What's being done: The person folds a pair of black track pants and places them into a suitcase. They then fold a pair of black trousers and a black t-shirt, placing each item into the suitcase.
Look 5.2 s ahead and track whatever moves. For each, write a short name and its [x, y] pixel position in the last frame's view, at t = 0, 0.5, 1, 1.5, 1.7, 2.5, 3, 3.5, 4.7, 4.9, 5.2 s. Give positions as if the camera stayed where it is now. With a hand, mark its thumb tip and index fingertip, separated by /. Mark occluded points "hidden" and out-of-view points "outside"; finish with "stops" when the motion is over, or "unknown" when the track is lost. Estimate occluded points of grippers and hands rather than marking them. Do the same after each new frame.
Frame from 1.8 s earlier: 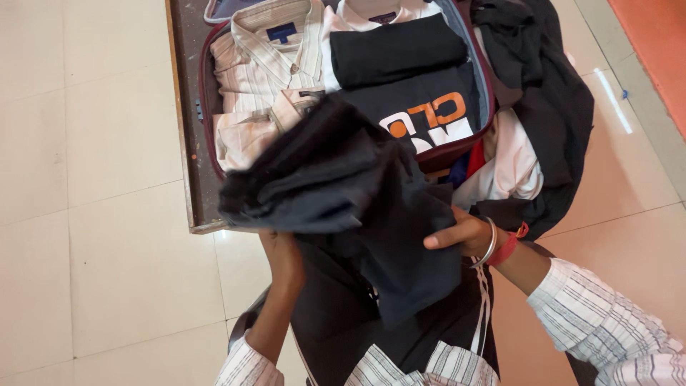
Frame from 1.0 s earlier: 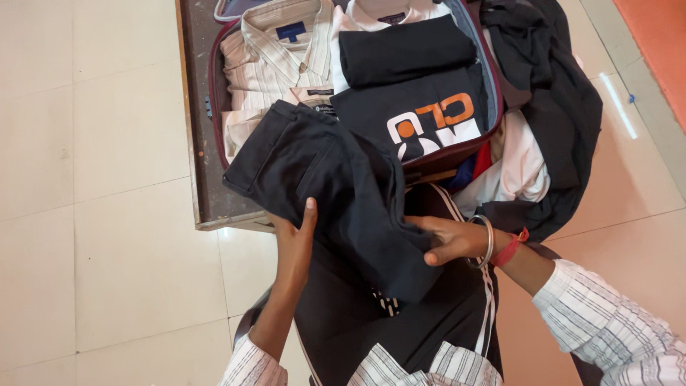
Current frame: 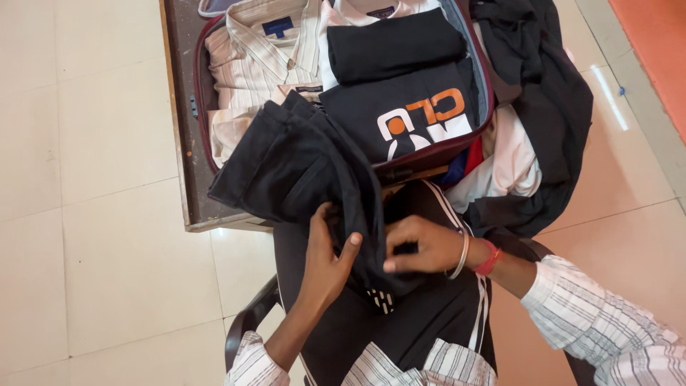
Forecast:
black trousers: [322, 188] [331, 204] [350, 224] [360, 220] [360, 215] [349, 168] [344, 165] [334, 171] [346, 209] stops
left hand: [361, 232]/[331, 202] [329, 227]/[322, 211] [353, 250]/[363, 230] [318, 238]/[316, 225] [292, 252]/[291, 235] [278, 216]/[253, 194] [290, 215]/[258, 195] [281, 211]/[224, 200] [308, 178]/[296, 159] [310, 134]/[277, 110] [322, 143]/[317, 128]
right hand: [386, 271]/[391, 265] [377, 237]/[384, 240] [382, 214]/[400, 168] [426, 204]/[412, 175] [453, 201]/[458, 181] [445, 165]/[475, 115] [444, 158]/[444, 146] [426, 202]/[425, 196] [389, 232]/[385, 226] [387, 231]/[384, 226] [388, 223]/[385, 219]

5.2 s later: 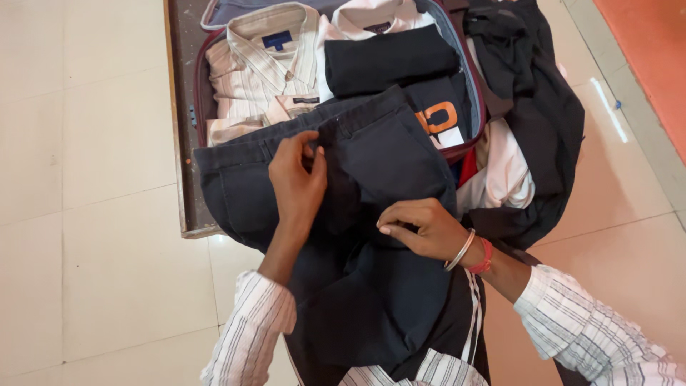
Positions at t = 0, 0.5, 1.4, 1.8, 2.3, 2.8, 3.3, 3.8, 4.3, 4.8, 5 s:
black trousers: [343, 214] [352, 224] [357, 230] [357, 233] [361, 234] [361, 233] [355, 232] [364, 233] [365, 240] stops
left hand: [320, 149]/[316, 135] [369, 224]/[375, 209] [361, 213]/[356, 203] [344, 202]/[339, 200] [367, 227]/[354, 193] [363, 215]/[348, 196] [356, 211]/[331, 196] [358, 210]/[357, 190] [364, 218]/[362, 202] [366, 217]/[361, 205] [361, 213]/[356, 204]
right hand: [386, 229]/[382, 225] [391, 212]/[379, 197] [378, 230]/[379, 219] [382, 228]/[380, 217] [391, 216]/[379, 212] [392, 213]/[400, 204] [372, 258]/[365, 256] [380, 230]/[373, 196] [376, 231]/[379, 208] [384, 226]/[382, 221] [382, 230]/[379, 223]

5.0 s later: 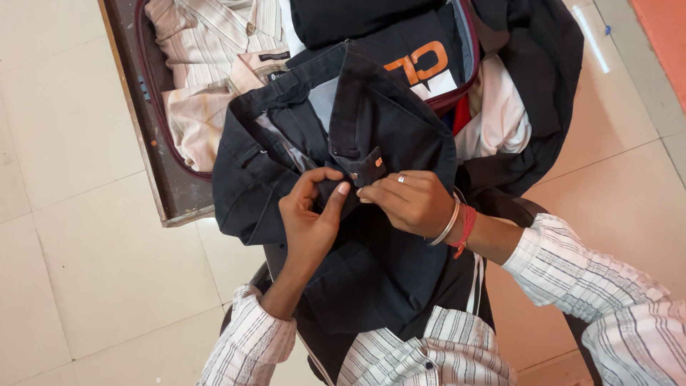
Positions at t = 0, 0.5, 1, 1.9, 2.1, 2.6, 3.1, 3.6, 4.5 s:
black trousers: [350, 211] [347, 212] [347, 213] [353, 208] [353, 208] [354, 211] [358, 216] [352, 210] [349, 195]
left hand: [345, 183]/[338, 174] [331, 180]/[320, 178] [329, 179]/[319, 179] [348, 186]/[344, 162] [341, 187]/[343, 172] [346, 193]/[351, 177] [359, 193]/[354, 181] [338, 187]/[337, 183] [264, 168]/[223, 142]
right hand: [368, 198]/[365, 192] [368, 205]/[361, 199] [362, 213]/[358, 206] [364, 178]/[363, 159] [361, 187]/[366, 186] [358, 190]/[360, 203] [363, 189]/[356, 196] [358, 195]/[356, 203] [416, 152]/[410, 147]

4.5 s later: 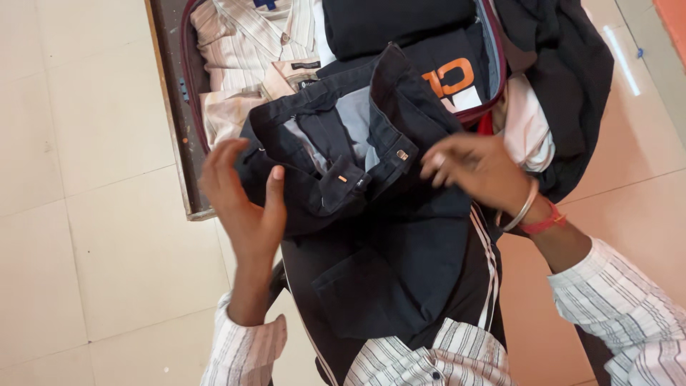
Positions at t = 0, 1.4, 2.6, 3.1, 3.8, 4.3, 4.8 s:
black trousers: [364, 204] [318, 95] [344, 129] [353, 130] [345, 134] [341, 140] [349, 132]
left hand: [284, 173]/[246, 146] [110, 1]/outside [402, 315]/[403, 311] [340, 228]/[319, 227] [257, 350]/[260, 329] [366, 320]/[371, 297] [309, 249]/[302, 239]

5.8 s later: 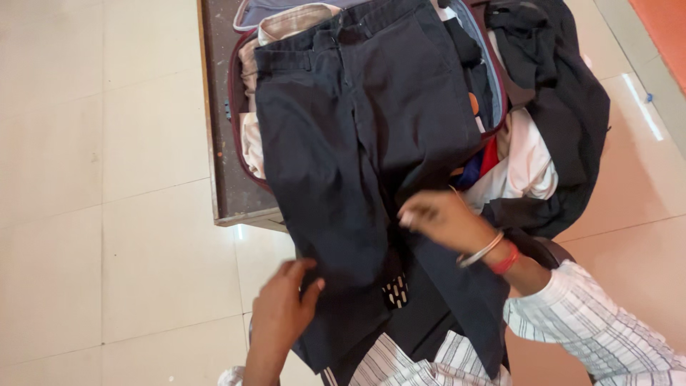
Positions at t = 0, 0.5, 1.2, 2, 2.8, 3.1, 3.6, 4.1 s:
left hand: [320, 280]/[310, 261] [280, 183]/[267, 192] [360, 251]/[346, 236] [354, 304]/[349, 290] [361, 302]/[355, 282] [364, 304]/[358, 288] [389, 215]/[371, 198] [388, 216]/[396, 206]
right hand: [406, 220]/[404, 216] [435, 184]/[452, 164] [431, 216]/[449, 211] [365, 321]/[358, 289] [381, 263]/[373, 254] [411, 252]/[409, 233] [437, 218]/[453, 187] [443, 239]/[426, 219]

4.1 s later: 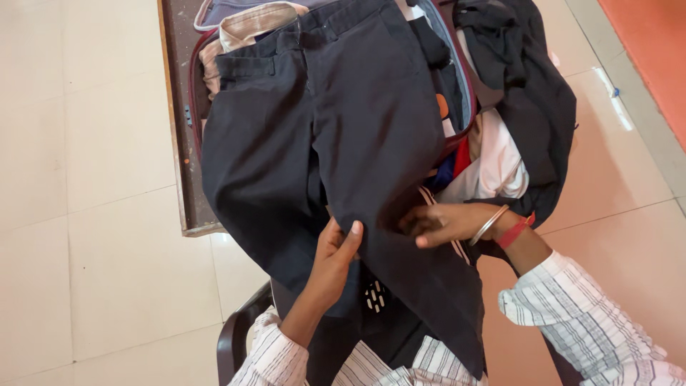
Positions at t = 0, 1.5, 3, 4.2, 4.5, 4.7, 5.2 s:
black trousers: [338, 166] [337, 157] [369, 226] [376, 264] [385, 270] [402, 270] [515, 264]
left hand: [360, 223]/[369, 212] [242, 90]/[203, 76] [281, 256]/[273, 221] [330, 286]/[308, 255] [366, 300]/[363, 262] [377, 301]/[392, 260] [511, 355]/[544, 318]
right hand: [417, 243]/[403, 222] [377, 46]/[394, 5] [438, 199]/[435, 185] [422, 262]/[437, 205] [421, 252]/[419, 215] [424, 273]/[417, 234] [544, 324]/[534, 278]

